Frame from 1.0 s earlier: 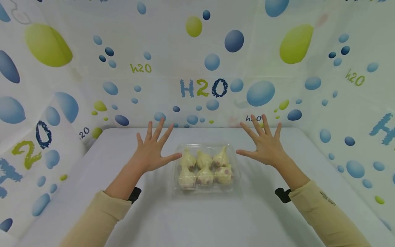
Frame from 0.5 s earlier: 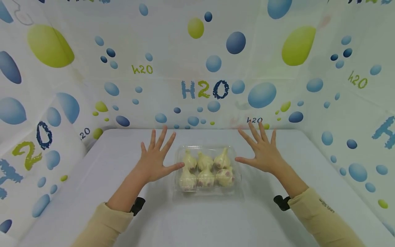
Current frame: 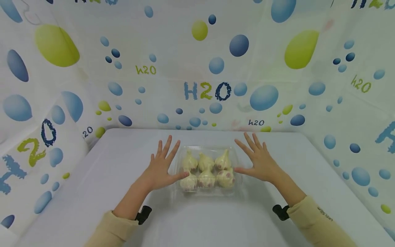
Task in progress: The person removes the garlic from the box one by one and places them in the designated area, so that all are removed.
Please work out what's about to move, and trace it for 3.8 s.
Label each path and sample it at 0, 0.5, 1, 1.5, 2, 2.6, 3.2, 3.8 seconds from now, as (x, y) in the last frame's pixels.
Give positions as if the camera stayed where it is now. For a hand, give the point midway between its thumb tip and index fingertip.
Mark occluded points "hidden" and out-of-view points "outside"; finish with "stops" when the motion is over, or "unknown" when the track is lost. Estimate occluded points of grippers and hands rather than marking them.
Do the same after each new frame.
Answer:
left hand: (179, 157) (181, 167) (182, 172) (181, 174) (181, 174) (181, 173) stops
right hand: (230, 155) (227, 162) (223, 167) (221, 174) (221, 174) (221, 172) stops

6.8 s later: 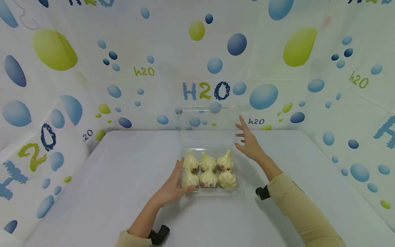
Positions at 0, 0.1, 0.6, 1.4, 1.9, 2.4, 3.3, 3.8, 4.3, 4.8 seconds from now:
clear plastic clamshell box lid: (209, 127) (209, 126) (208, 126) (207, 138) stops
right hand: (232, 130) (231, 130) (227, 135) (228, 140) (226, 141) (221, 140) (207, 147) (201, 149) (193, 152) (188, 155)

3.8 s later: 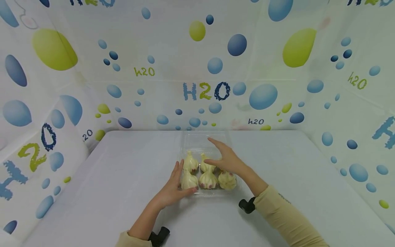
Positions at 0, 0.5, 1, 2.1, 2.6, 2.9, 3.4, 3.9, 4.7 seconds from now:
white garlic bulb: (191, 163) (191, 163) (191, 163) (191, 163) (191, 162) (192, 161) (194, 157) (195, 153) (208, 148)
right hand: (201, 149) (193, 152) (188, 155) (185, 161) (185, 161) (186, 159) (187, 155) (189, 151) (202, 146)

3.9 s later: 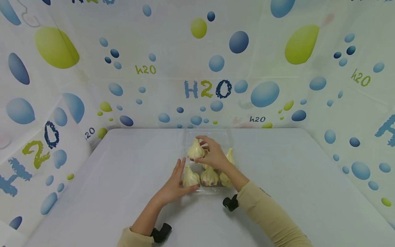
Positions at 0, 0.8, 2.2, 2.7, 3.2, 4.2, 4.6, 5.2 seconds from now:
white garlic bulb: (196, 151) (209, 145) (243, 144) (250, 145) (251, 150) (251, 155) stops
right hand: (190, 149) (203, 144) (238, 142) (246, 143) (247, 148) (246, 153) (245, 153) (245, 150)

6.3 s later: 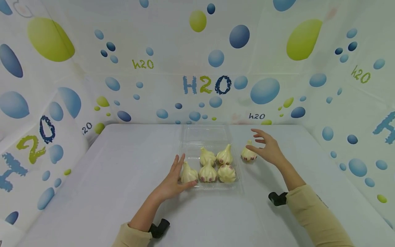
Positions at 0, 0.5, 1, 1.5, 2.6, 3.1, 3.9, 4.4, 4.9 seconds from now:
white garlic bulb: (208, 158) (208, 158) (208, 158) (208, 158) (208, 158) (208, 158) (206, 156) (206, 154) (206, 150)
right hand: (244, 138) (234, 137) (224, 138) (215, 141) (199, 149) (195, 153) (194, 153) (197, 150) (199, 148)

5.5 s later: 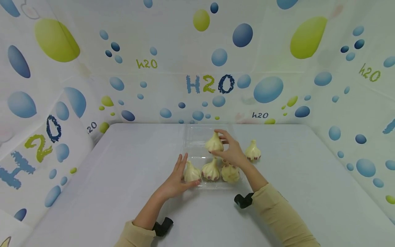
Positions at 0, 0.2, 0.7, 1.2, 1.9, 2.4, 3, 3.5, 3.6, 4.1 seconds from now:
white garlic bulb: (215, 144) (218, 143) (227, 143) (237, 144) (246, 144) (253, 143) (262, 141) (266, 142) (267, 143) (270, 145)
right hand: (208, 141) (212, 141) (221, 140) (231, 141) (241, 140) (249, 139) (257, 137) (262, 138) (263, 138) (266, 141)

